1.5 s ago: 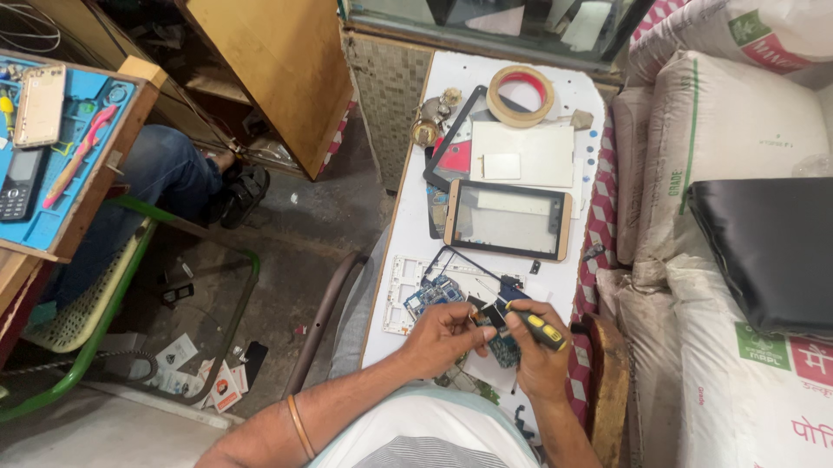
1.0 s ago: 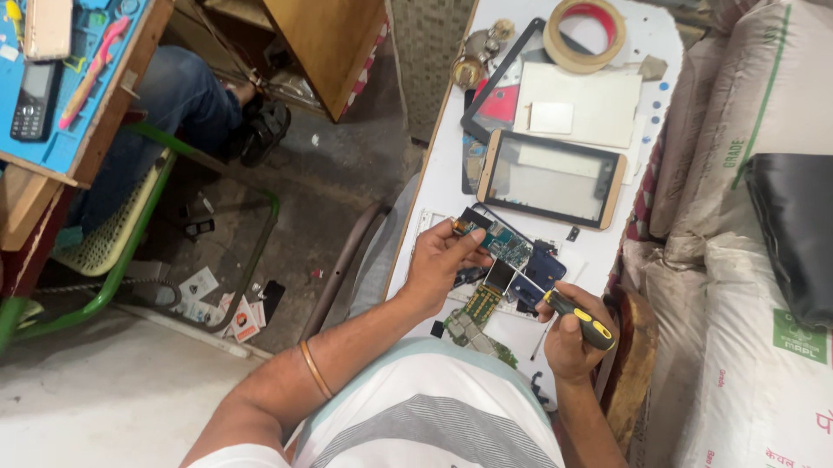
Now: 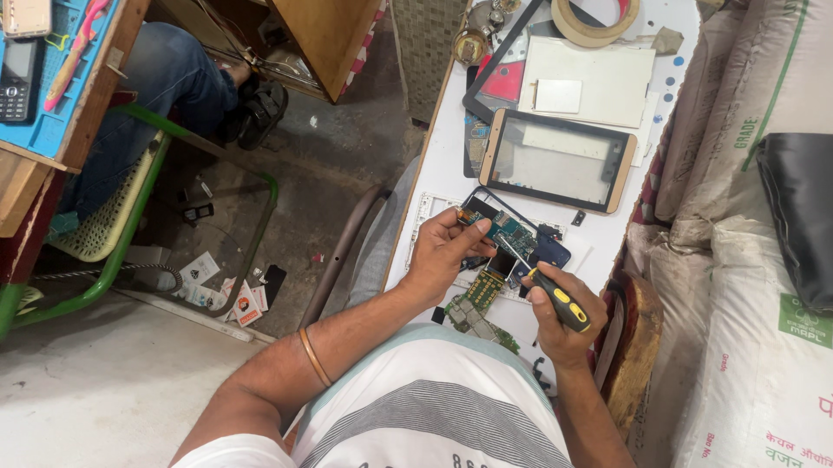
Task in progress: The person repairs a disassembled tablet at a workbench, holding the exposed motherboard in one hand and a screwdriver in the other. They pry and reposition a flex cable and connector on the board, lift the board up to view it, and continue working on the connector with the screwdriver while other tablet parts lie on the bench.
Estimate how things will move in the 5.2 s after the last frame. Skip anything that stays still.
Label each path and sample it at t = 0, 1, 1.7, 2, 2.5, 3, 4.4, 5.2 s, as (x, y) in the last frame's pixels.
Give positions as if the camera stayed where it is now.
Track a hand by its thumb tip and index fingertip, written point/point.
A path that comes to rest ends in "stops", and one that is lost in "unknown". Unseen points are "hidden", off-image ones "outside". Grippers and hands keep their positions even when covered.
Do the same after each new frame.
blue circuit board: (502, 229) (505, 237) (511, 244) (519, 254) (517, 251) stops
black and yellow screwdriver: (552, 290) (560, 295) (573, 279) (557, 280) (551, 278) stops
left hand: (483, 225)/(486, 228) (488, 234)/(492, 233) (490, 237)/(496, 238) (501, 249)/(505, 249) (502, 251)/(504, 245) (503, 253)/(508, 243) (499, 243)/(504, 248) (490, 235)/(498, 250)
right hand: (536, 286)/(542, 263) (547, 288)/(547, 270) (530, 286)/(572, 259) (516, 287)/(555, 258) (514, 286)/(549, 255) stops

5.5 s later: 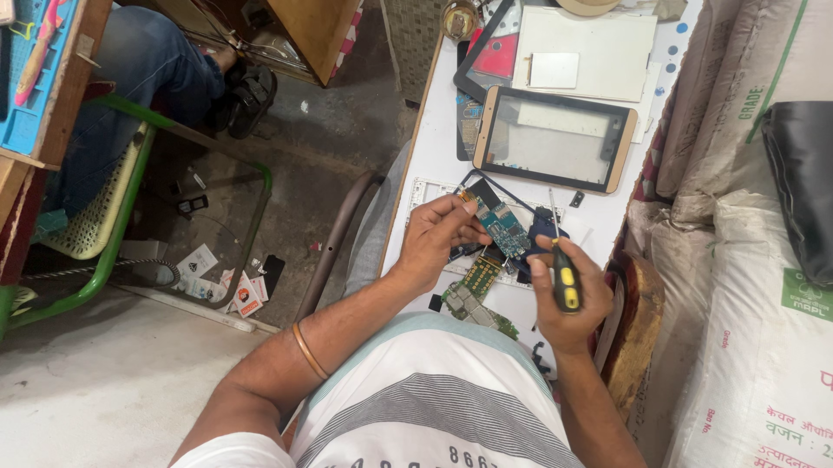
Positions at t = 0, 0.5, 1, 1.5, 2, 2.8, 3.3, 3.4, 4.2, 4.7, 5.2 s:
blue circuit board: (498, 218) (499, 222) (501, 224) (503, 227) (498, 222) (492, 216) (493, 216) (493, 217) (482, 210) stops
black and yellow screwdriver: (562, 265) (566, 272) (571, 273) (557, 276) (561, 276) (559, 283) (558, 281) (555, 280) (573, 283) (549, 284) (554, 285)
left hand: (470, 206)/(476, 221) (471, 205)/(477, 223) (477, 209)/(483, 224) (478, 212)/(483, 228) (475, 209)/(480, 224) (467, 203)/(475, 219) (468, 205)/(475, 219) (468, 205)/(475, 219) (458, 196)/(462, 211) stops
right hand: (538, 264)/(560, 241) (557, 271)/(555, 249) (561, 270)/(560, 247) (545, 270)/(548, 250) (548, 273)/(550, 253) (545, 276)/(546, 259) (546, 275)/(545, 260) (541, 274)/(542, 258) (560, 273)/(559, 257) (533, 276)/(537, 259) (540, 276)/(541, 261)

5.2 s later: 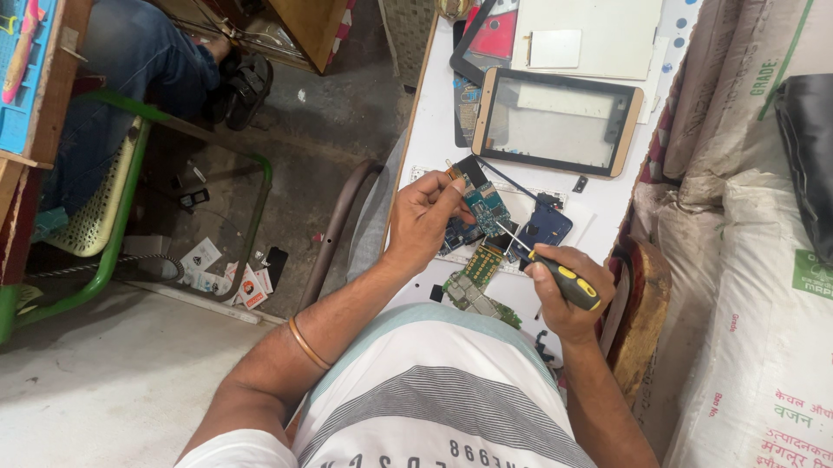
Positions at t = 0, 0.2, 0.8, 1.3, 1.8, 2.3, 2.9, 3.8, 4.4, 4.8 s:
blue circuit board: (484, 199) (485, 200) (490, 202) (505, 200) (510, 204) (517, 208) stops
black and yellow screwdriver: (554, 272) (564, 268) (575, 248) (550, 234) (565, 235) (574, 232) (573, 235) (557, 237) stops
left hand: (459, 184)/(466, 198) (466, 187)/(470, 201) (467, 183)/(474, 193) (480, 183)/(482, 197) (483, 187)/(486, 201) stops
right hand: (541, 263)/(541, 247) (550, 260)/(549, 246) (557, 244)/(568, 222) (528, 236)/(541, 212) (542, 225)/(553, 207) (551, 227)/(564, 209) (544, 235)/(565, 209) (518, 247)/(553, 210) stops

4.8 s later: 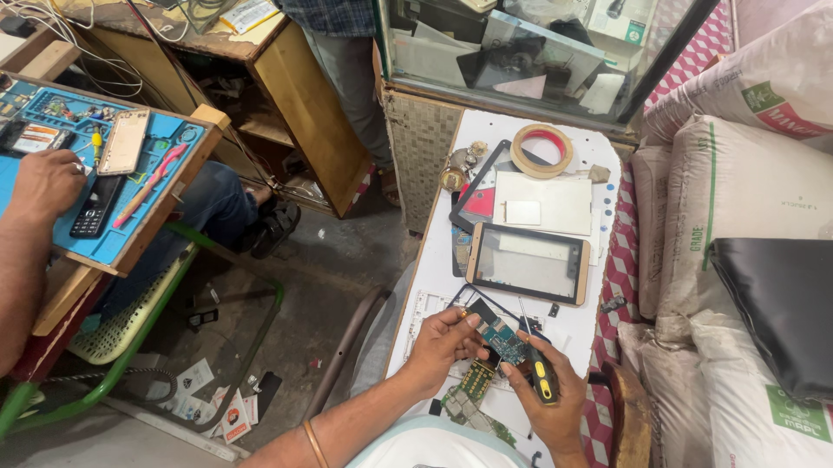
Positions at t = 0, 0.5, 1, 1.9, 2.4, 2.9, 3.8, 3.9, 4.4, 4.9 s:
blue circuit board: (501, 335) (504, 336) (502, 333) (500, 338) (482, 311) (490, 316) (492, 322) (491, 322) (493, 328) (480, 317)
black and yellow screwdriver: (538, 361) (542, 362) (538, 361) (536, 366) (547, 378) (538, 387) (538, 388) (541, 388) stops
left hand: (473, 319)/(478, 330) (476, 324)/(484, 332) (480, 327)/(485, 327) (478, 327)/(483, 334) (460, 309)/(463, 313) (467, 317)/(470, 320) (469, 323)/(472, 320) (469, 323)/(472, 320) (471, 330)/(474, 328) (458, 317)/(458, 319)
right hand: (508, 370)/(531, 339) (511, 368)/(535, 338) (508, 367)/(531, 336) (506, 370)/(527, 340) (528, 374)/(540, 353) (521, 381)/(528, 361) (523, 379)/(526, 362) (526, 378)/(529, 361) stops

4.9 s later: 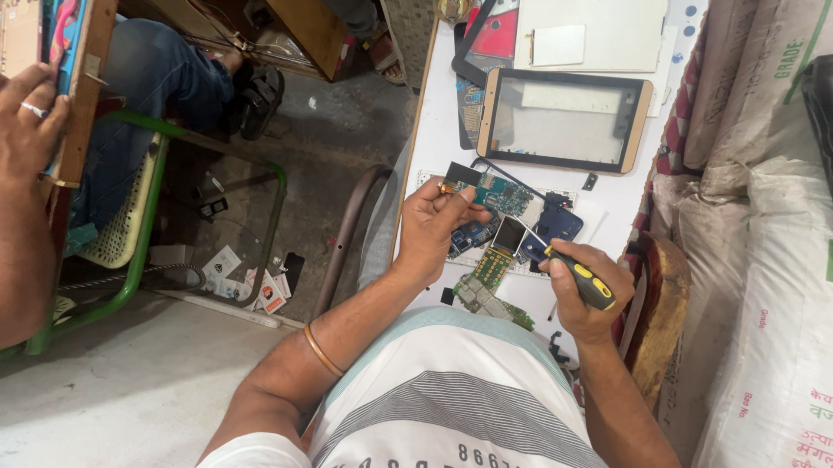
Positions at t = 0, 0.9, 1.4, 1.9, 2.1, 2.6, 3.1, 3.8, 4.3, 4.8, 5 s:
blue circuit board: (496, 191) (523, 218) (527, 227) (529, 231) (531, 231) (529, 231) (528, 230) (527, 231) (523, 227) stops
black and yellow screwdriver: (571, 272) (583, 238) (572, 250) (574, 251) (575, 250) (575, 250) (573, 250) (570, 250) (569, 250) (563, 253) (557, 256)
left hand: (469, 193)/(470, 195) (500, 217)/(503, 216) (504, 225)/(507, 195) (504, 236)/(504, 187) (503, 236)/(505, 189) (500, 233)/(506, 189) (502, 231)/(507, 188) (501, 232)/(507, 189) (502, 228)/(499, 214) (495, 218)/(493, 213) (492, 215)/(493, 213)
right hand: (556, 259)/(557, 241) (533, 254)/(577, 217) (526, 257)/(566, 224) (533, 261)/(567, 225) (537, 260)/(570, 224) (535, 260)/(567, 224) (534, 261)/(566, 225) (531, 262)/(563, 225) (530, 260)/(562, 224) (523, 253)/(559, 222) (521, 253)/(556, 226)

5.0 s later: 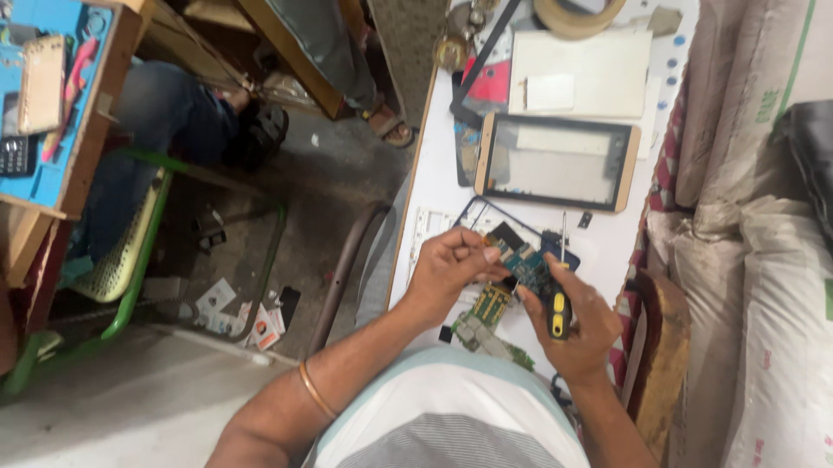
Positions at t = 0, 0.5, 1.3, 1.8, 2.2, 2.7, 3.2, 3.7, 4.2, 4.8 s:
black and yellow screwdriver: (558, 294) (555, 291) (571, 311) (583, 304) (593, 303) (594, 299) (584, 302) (577, 306) (597, 299) (603, 285)
right hand: (522, 290)/(555, 264) (519, 288)/(552, 257) (552, 305)/(555, 282) (563, 299)/(565, 279) (574, 294)/(579, 275) (576, 293)/(583, 272) (563, 298)/(565, 278) (554, 299)/(557, 281) (577, 293)/(580, 274) (582, 281)/(596, 258)

